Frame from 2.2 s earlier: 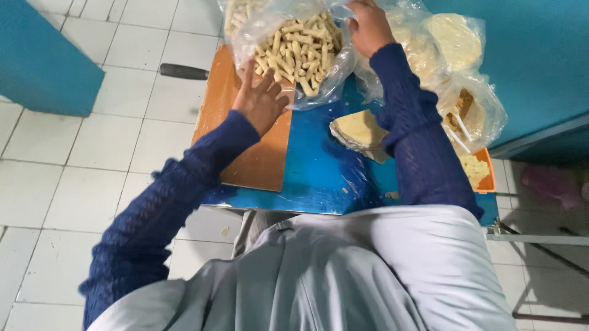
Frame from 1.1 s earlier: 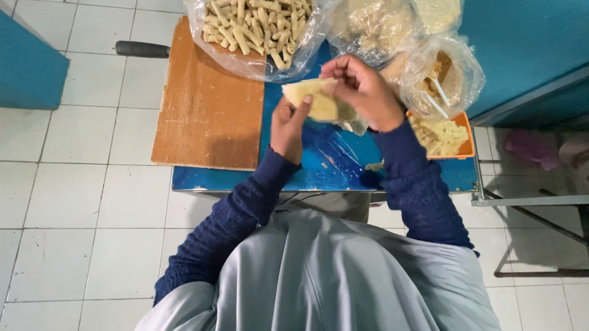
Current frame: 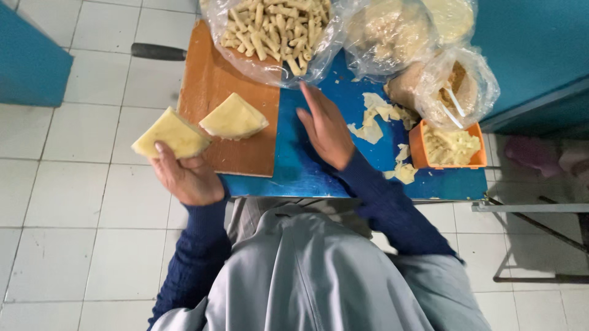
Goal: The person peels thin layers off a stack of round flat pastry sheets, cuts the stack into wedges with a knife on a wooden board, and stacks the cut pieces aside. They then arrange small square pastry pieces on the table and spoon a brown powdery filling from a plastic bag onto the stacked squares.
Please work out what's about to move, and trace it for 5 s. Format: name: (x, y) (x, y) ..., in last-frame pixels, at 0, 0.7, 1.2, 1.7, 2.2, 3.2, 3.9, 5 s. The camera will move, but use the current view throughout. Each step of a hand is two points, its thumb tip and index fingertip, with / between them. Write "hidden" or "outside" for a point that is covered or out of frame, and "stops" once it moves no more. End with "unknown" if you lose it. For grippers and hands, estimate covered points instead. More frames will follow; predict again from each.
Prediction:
stack of pastry wedges: (171, 137) (313, 134) (317, 133) (310, 144) (308, 145) (313, 134) (305, 149) (315, 147)
thin pastry sheet: hidden hidden hidden (370, 106) (344, 118) stops
left hand: (154, 146)/(160, 130) (299, 134)/(305, 125) (308, 128)/(314, 126) (311, 139)/(305, 128) (309, 142)/(302, 127) (307, 137)/(311, 131) (305, 148)/(300, 137) (310, 142)/(312, 135)
right hand: (300, 115)/(305, 85) (352, 143)/(350, 126) (333, 137)/(334, 133) (377, 99)/(374, 100) (356, 73)/(355, 62) (323, 142)/(327, 134) (362, 112)/(363, 112) (340, 138)/(337, 137)

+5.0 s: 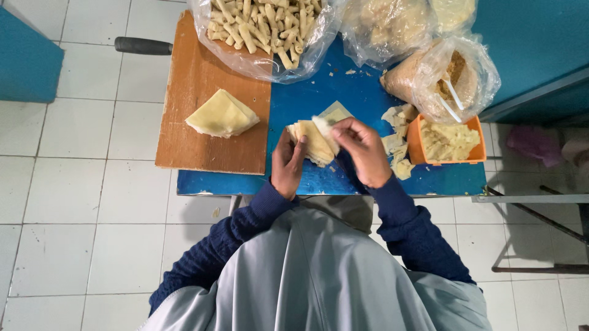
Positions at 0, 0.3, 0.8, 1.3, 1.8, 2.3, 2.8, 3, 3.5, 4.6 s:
stack of pastry wedges: (311, 142) (306, 140) (309, 137) (314, 140) (315, 143) (313, 142) (297, 141) (299, 142) (306, 145) (311, 137)
left hand: (305, 137)/(307, 129) (294, 139)/(298, 133) (295, 140)/(299, 131) (310, 138)/(312, 129) (319, 142)/(313, 131) (321, 141)/(314, 129) (301, 143)/(293, 125) (302, 144)/(294, 128) (311, 142)/(303, 130) (305, 138)/(306, 126)
right hand: (336, 132)/(333, 131) (359, 114)/(358, 112) (341, 136)/(338, 130) (332, 141)/(331, 137) (343, 134)/(342, 131) (338, 140)/(340, 139) (344, 143)/(341, 138) (337, 150)/(335, 145) (344, 131)/(346, 128) (324, 144)/(328, 137)

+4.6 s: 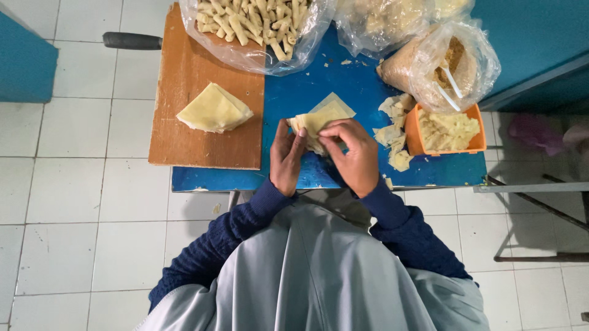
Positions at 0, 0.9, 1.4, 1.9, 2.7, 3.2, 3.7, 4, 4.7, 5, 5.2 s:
stack of pastry wedges: (307, 131) (290, 128) (302, 134) (292, 141) (236, 142) stops
thin pastry sheet: hidden hidden (315, 125) (334, 127) (332, 153) stops
left hand: (302, 131)/(303, 119) (279, 135)/(274, 116) (304, 139)/(296, 118) (293, 140)/(281, 126) (232, 148)/(207, 130) (275, 176)/(272, 165) (287, 177)/(290, 166) (291, 178)/(294, 166) (322, 181)/(319, 149) (323, 178)/(320, 148) (324, 174)/(319, 152)
right hand: (321, 137)/(324, 130) (337, 152)/(337, 148) (316, 142)/(318, 133) (353, 120)/(353, 117) (357, 161)/(357, 147) (428, 163)/(444, 144) (423, 161)/(432, 152) (425, 158)/(434, 151) (353, 158)/(334, 137) (363, 153)/(342, 132) (354, 158)/(325, 138)

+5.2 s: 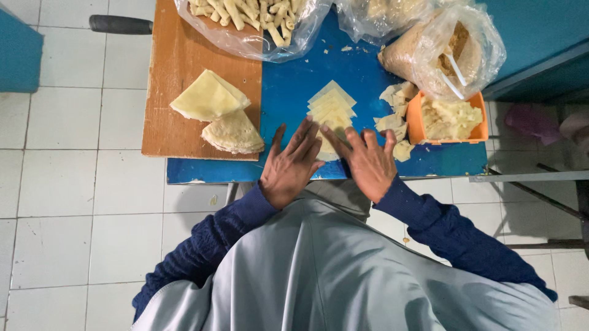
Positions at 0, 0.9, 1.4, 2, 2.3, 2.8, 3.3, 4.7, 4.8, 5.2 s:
left hand: (322, 164)/(318, 142) (334, 157)/(321, 122) (333, 148)/(321, 112) (332, 147)/(321, 113) (328, 146)/(319, 112) (321, 146)/(314, 114) (321, 146)/(313, 114) (310, 150)/(295, 141) stops
right hand: (353, 148)/(324, 127) (358, 125)/(331, 96) (358, 119)/(330, 97) (367, 95)/(339, 71) (454, 155)/(443, 109) (440, 190)/(437, 148) (460, 170)/(462, 148) (466, 78)/(466, 76) (458, 76)/(458, 75) (474, 81)/(476, 79)

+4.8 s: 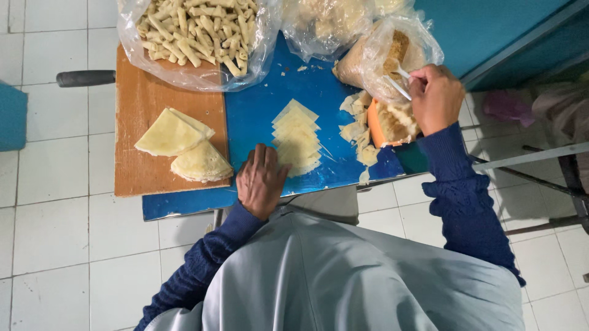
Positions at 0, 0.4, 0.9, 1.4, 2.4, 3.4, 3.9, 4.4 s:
white plastic spoon: (403, 74) (415, 71) (329, 154) (318, 161) (402, 74) stops
left hand: (289, 167)/(274, 161) (287, 166)/(276, 163) (284, 165)/(282, 152) (291, 159)/(289, 145) (294, 165)/(293, 153) (297, 159)/(299, 157) (302, 163)/(298, 160) (296, 160)/(296, 157)
right hand: (417, 77)/(418, 76) (432, 80)/(433, 78) (351, 160)/(350, 156) (346, 167)/(339, 162) (335, 180)/(325, 177) (313, 159)/(313, 155) (310, 164)/(312, 159) (322, 161)/(326, 146)

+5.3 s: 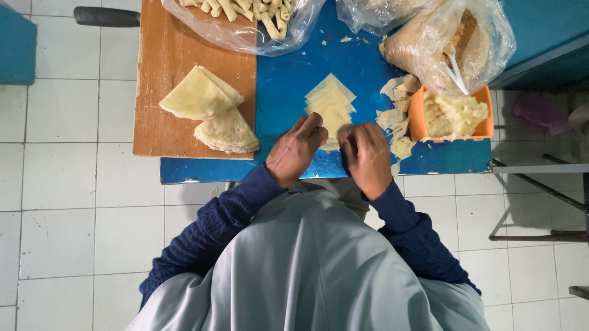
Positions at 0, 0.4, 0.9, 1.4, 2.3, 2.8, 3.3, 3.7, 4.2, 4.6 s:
white plastic spoon: (454, 62) (454, 62) (454, 62) (454, 62) (448, 64) (446, 65) (474, 57) (469, 75) (470, 43) (467, 59)
thin pastry sheet: (332, 138) (332, 137) (325, 137) (325, 123) hidden hidden hidden hidden hidden hidden
left hand: (321, 141)/(318, 140) (321, 142)/(319, 140) (321, 142)/(320, 132) (321, 158)/(324, 138) (326, 167)/(336, 143) (308, 138)/(302, 127) (308, 136)/(307, 130) stops
right hand: (343, 137)/(351, 137) (344, 139)/(340, 132) (331, 139)/(332, 131) (346, 136)/(329, 111) (429, 8)/outside (450, 78)/(459, 69) (486, 81)/(488, 74) (475, 81)/(473, 85) (476, 64)/(478, 60) (476, 84)/(477, 71)

